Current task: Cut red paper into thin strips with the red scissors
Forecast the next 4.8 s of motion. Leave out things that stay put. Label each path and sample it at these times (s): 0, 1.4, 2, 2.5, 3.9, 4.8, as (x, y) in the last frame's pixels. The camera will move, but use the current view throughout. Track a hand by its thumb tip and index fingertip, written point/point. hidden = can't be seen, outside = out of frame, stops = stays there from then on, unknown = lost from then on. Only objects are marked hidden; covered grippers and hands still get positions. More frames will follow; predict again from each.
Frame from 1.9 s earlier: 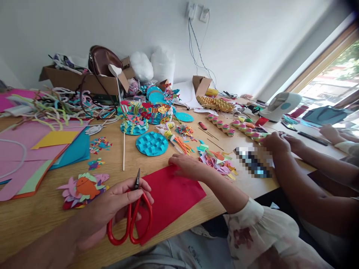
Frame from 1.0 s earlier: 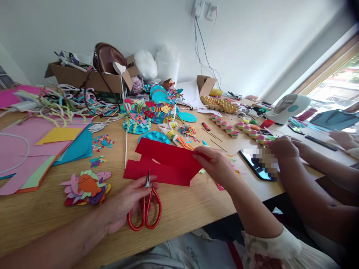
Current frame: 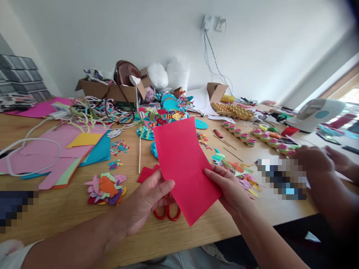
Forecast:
red-handled scissors: (167, 209) (167, 209) (161, 197) (175, 196) (213, 196) (204, 240)
large red paper sheet: (184, 169) hidden (69, 145) stops
notched red paper piece: (147, 175) (147, 175) (174, 184) (168, 182) (181, 211) (165, 220)
right hand: (203, 170)/(203, 169) (195, 198)/(197, 204) (167, 200)/(164, 199) (179, 203)/(177, 201) (187, 194)/(190, 186) (184, 242)/(192, 245)

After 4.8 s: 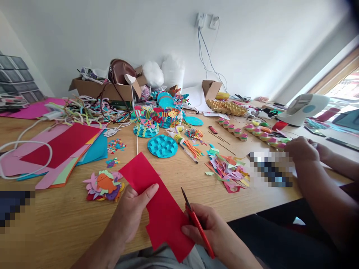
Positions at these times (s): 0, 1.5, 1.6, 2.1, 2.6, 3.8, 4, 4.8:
red-handled scissors: (196, 222) (202, 231) (202, 234) (203, 236) (202, 234) (214, 196) (208, 204) (208, 194)
notched red paper piece: (160, 207) (158, 182) (159, 181) (164, 181) (164, 182) (185, 203) (184, 212) (172, 190)
left hand: (161, 185)/(159, 182) (171, 189)/(167, 188) (173, 189)/(170, 188) (177, 190)/(176, 183) (177, 191)/(175, 181) (160, 200)/(167, 202) (164, 203)/(166, 206) (163, 193)/(162, 192)
right hand: (179, 228)/(187, 231) (188, 217)/(192, 237) (188, 220)/(193, 244) (188, 221)/(195, 247) (187, 219)/(194, 244) (201, 198)/(196, 191) (200, 207)/(193, 199) (192, 189)/(195, 193)

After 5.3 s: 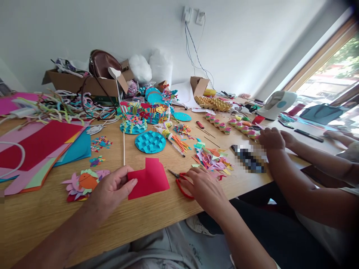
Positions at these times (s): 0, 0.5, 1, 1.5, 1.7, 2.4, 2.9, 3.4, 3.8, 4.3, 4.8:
notched red paper piece: (149, 180) (157, 184) (157, 183) (156, 184) (157, 184) (157, 183) (155, 184) (155, 182) (155, 181) (153, 178) (149, 177)
left hand: (142, 182)/(139, 183) (146, 180)/(146, 175) (145, 179)/(149, 186) (143, 181)/(140, 195) (141, 182)/(137, 198) (138, 183)/(142, 167) (140, 177)/(145, 175) (141, 178)/(143, 178) (139, 177)/(141, 181) (135, 175)/(133, 181) (133, 176)/(133, 177)
right hand: (182, 180)/(183, 183) (167, 181)/(162, 179) (167, 181)/(164, 177) (167, 184)/(163, 175) (166, 185)/(162, 177) (165, 185)/(165, 179) (164, 186)/(164, 182) (171, 180)/(169, 187) (174, 179)/(172, 190) (169, 178)/(170, 187) (170, 172)/(167, 179)

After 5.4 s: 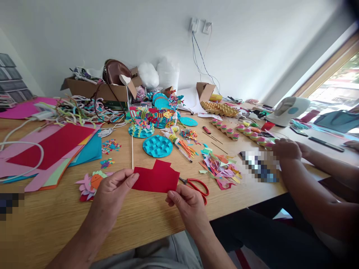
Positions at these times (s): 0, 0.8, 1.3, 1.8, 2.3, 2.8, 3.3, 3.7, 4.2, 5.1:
notched red paper piece: (156, 179) (153, 180) (157, 185) (161, 183) (156, 176) (156, 179) (154, 178) (157, 182) (155, 178) (155, 209)
left hand: (139, 175)/(138, 179) (138, 174)/(139, 179) (142, 178)/(145, 180) (147, 179)/(147, 184) (142, 171)/(141, 177) (142, 173)/(141, 178) (141, 173)/(139, 178) (144, 176)/(143, 180) (141, 173)/(140, 178) (148, 189)/(153, 182)
right hand: (168, 191)/(168, 203) (168, 189)/(166, 196) (169, 187)/(169, 194) (172, 186)/(170, 190) (165, 192)/(164, 204) (173, 181)/(170, 191) (168, 187)/(166, 195) (173, 184)/(172, 195) (166, 193)/(168, 204) (201, 193)/(193, 188)

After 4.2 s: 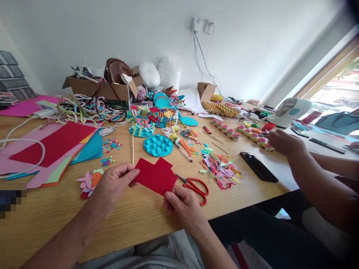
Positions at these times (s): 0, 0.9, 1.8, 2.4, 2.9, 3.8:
red-handled scissors: (192, 187) (192, 187) (176, 192) (171, 193) (188, 199) (202, 234)
notched red paper piece: (155, 176) (155, 207) (161, 225) (161, 225) (161, 225) (156, 213)
left hand: (142, 171)/(141, 176) (149, 187)/(153, 180) (177, 193)/(176, 200) (173, 191)/(173, 195) (182, 206)/(185, 190) (148, 201)/(155, 190)
right hand: (166, 191)/(168, 202) (201, 192)/(193, 187) (183, 197)/(177, 189) (178, 204)/(167, 194) (185, 198)/(179, 201) (193, 244)/(191, 247)

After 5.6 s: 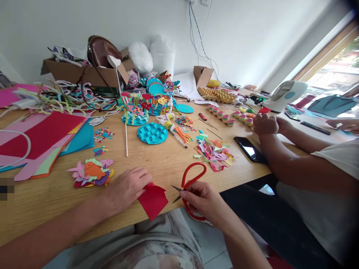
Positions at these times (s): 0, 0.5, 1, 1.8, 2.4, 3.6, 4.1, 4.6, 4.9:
red-handled scissors: (190, 193) (183, 198) (176, 200) (172, 203) (172, 204) (171, 207) stops
left hand: (143, 185)/(147, 188) (143, 185)/(144, 189) (141, 185)/(145, 188) (145, 218)/(158, 195) (146, 219)/(158, 195) (150, 218)/(159, 195) (153, 214)/(161, 191) (154, 211)/(162, 190) (153, 208)/(161, 189)
right hand: (178, 192)/(187, 203) (179, 201)/(185, 211) (175, 205)/(180, 211) (173, 209)/(178, 210) (172, 211)/(178, 212) (171, 213)/(177, 217) (172, 212)/(177, 216) (171, 212)/(176, 215) (171, 215)/(178, 218)

